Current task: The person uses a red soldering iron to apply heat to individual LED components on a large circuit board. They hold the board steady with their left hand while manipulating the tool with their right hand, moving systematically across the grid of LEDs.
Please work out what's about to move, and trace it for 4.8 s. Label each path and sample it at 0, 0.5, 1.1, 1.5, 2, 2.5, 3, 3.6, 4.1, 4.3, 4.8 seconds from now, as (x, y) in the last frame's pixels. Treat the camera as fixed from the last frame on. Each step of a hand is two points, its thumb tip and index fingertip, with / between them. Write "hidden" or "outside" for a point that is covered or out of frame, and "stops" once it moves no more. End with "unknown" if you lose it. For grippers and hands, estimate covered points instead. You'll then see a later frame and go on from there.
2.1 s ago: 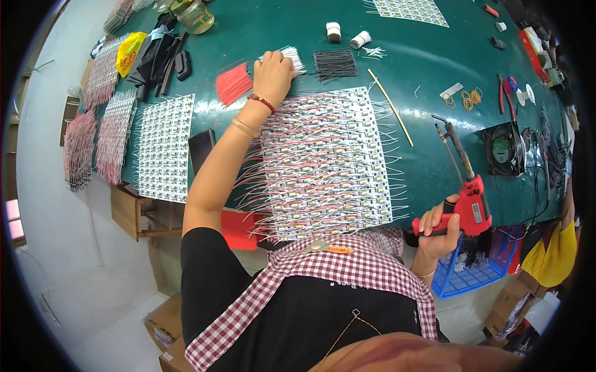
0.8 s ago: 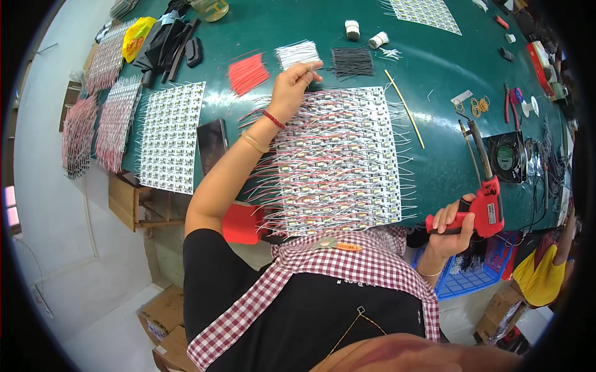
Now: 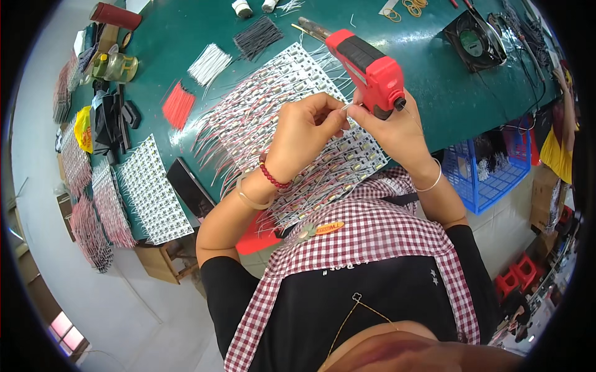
red soldering gun: (359, 60) (357, 60) (347, 63) (368, 49) (384, 41) (356, 51) (350, 57) (352, 54) (370, 51) (374, 57) (367, 68)
small bunch of white wires: (344, 109) (342, 108) (338, 107) (331, 104) (290, 81) (281, 57) (285, 57) (284, 57) (283, 54) (290, 65) (294, 66)
left hand: (343, 113)/(344, 115) (337, 111)/(337, 114) (336, 111)/(333, 110) (326, 109)/(328, 105) (288, 85)/(289, 78) (270, 68)/(280, 60) (270, 68)/(283, 60) (271, 69)/(283, 60) (272, 67)/(280, 58) (278, 77)/(287, 67) (282, 78)/(291, 69)
right hand: (350, 110)/(357, 84) (349, 111)/(355, 89) (349, 108)/(352, 75) (354, 96)/(357, 88) (373, 77)/(368, 67) (355, 79)/(360, 85) (348, 87)/(357, 91) (352, 83)/(359, 91) (367, 82)/(367, 79) (371, 87)/(372, 86) (365, 98)/(369, 104)

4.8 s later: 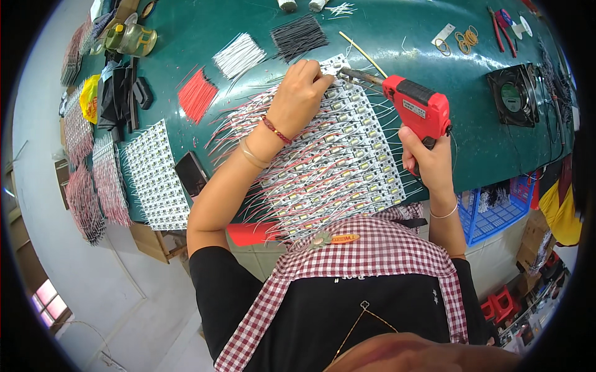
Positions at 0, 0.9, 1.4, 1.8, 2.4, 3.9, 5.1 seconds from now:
red soldering gun: (408, 100) (407, 100) (414, 101) (427, 104) (419, 116) (414, 119) (433, 120)
small bunch of white wires: (334, 76) (334, 77) (335, 77) (329, 71) (342, 89) stops
left hand: (319, 86)/(331, 78) (320, 85)/(333, 80) (320, 86)/(332, 80) (318, 84)/(329, 77) (328, 100)/(338, 93) (324, 100)/(338, 92) (324, 95)/(337, 89)
right hand: (401, 128)/(402, 133) (400, 130)/(401, 130) (405, 130)/(405, 125) (415, 134)/(413, 123) (409, 146)/(409, 141) (405, 148)/(407, 150) (419, 150)/(417, 139)

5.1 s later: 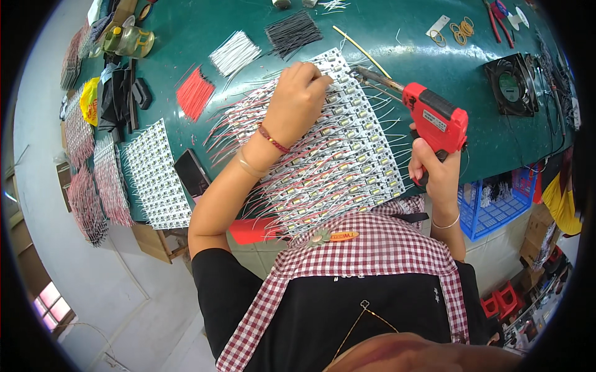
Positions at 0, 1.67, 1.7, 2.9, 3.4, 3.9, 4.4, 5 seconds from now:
red soldering gun: (427, 109) (419, 126) (417, 126) (555, 155) (532, 150) (421, 142) (410, 150) (418, 150)
small bunch of white wires: (332, 78) (341, 92) (341, 92) hidden (327, 97) (341, 104) stops
left hand: (317, 88)/(330, 81) (326, 106)/(340, 96) (326, 106)/(340, 95) (319, 102)/(329, 95) (309, 110)/(324, 99) (326, 114)/(337, 106) stops
right hand: (415, 140)/(412, 128) (406, 158)/(408, 155) (405, 157)/(407, 155) (543, 144)/(541, 142) (513, 167)/(511, 143) (409, 168)/(407, 159) (394, 178)/(398, 172) (403, 175)/(403, 164)

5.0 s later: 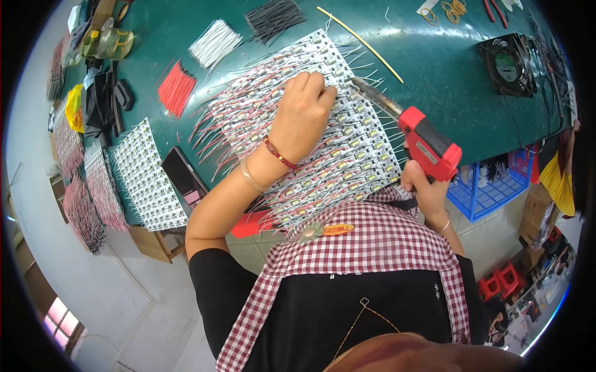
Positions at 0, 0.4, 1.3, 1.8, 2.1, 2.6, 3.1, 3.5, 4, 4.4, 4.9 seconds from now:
red soldering gun: (422, 136) (432, 137) (419, 148) (421, 150) (420, 150) (427, 149) (421, 150) (419, 148) (431, 140) (437, 149) (424, 156)
small bunch of white wires: (337, 87) (337, 87) (343, 99) (344, 99) (343, 99) (342, 100) (343, 98) (343, 98) (344, 98) (350, 112) (348, 110)
left hand: (322, 101)/(334, 92) (323, 99)/(337, 91) (329, 111)/(341, 105) (329, 112)/(342, 105) (329, 111)/(341, 105) (330, 111)/(340, 105) (329, 109)/(341, 103) (330, 113)/(338, 103) (329, 109)/(339, 104) (332, 120)/(346, 114) (334, 120)/(346, 116)
right hand: (406, 162)/(405, 151) (417, 163)/(413, 145) (406, 174)/(405, 173) (408, 175)/(406, 159) (407, 175)/(406, 167) (410, 176)/(408, 178) (409, 175)/(406, 163) (408, 174)/(406, 163) (416, 169)/(411, 152) (423, 178)/(417, 161) (411, 185)/(410, 183)

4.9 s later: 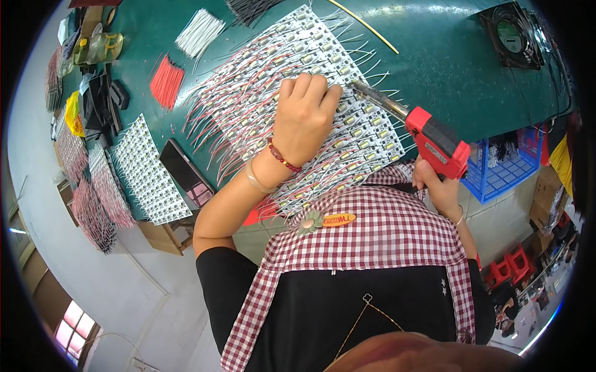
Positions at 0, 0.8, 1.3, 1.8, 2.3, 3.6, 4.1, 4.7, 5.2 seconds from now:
red soldering gun: (428, 133) (445, 144) (434, 153) (436, 155) (436, 155) (432, 164) stops
small bunch of white wires: (342, 86) (328, 91) (350, 100) (349, 100) (351, 102) (356, 111) stops
left hand: (328, 97)/(339, 92) (313, 103)/(326, 93) (334, 111)/(346, 103) (336, 110)/(346, 103) (338, 112)/(347, 105) (340, 125)/(354, 114) stops
right hand: (415, 164)/(415, 162) (424, 172)/(423, 158) (418, 181)/(415, 178) (417, 184)/(415, 180) (417, 184)/(416, 181) (414, 191)/(413, 187) (415, 190)/(413, 190) (416, 186)/(416, 185) (413, 191)/(414, 185)

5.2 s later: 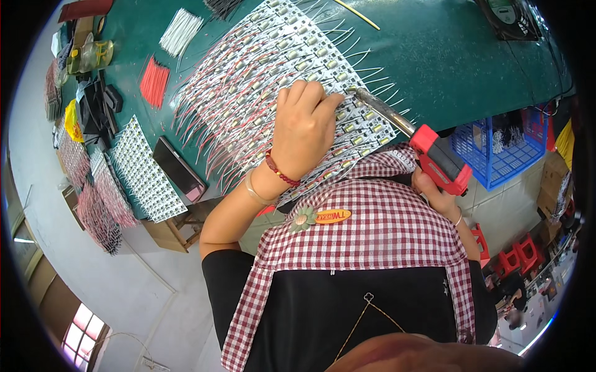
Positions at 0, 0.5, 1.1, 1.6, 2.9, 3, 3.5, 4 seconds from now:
red soldering gun: (433, 150) (429, 149) (438, 145) (441, 139) (432, 157) (430, 158) (434, 158) (440, 160)
small bunch of white wires: (345, 95) (343, 95) (342, 96) (340, 103) (345, 102) (346, 103) (348, 103) (322, 122)
left hand: (327, 109)/(342, 99) (327, 108)/(341, 100) (325, 110)/(336, 100) (320, 115)/(333, 105) (328, 115)/(342, 106) (328, 116)/(343, 106) (332, 117)/(345, 107) (307, 134)/(322, 123)
right hand: (413, 178)/(413, 172) (411, 179)/(411, 172) (418, 173)/(417, 172) (420, 167)/(417, 150) (411, 183)/(411, 178) (410, 184)/(411, 179) (414, 183)/(412, 180) (420, 185)/(414, 179)

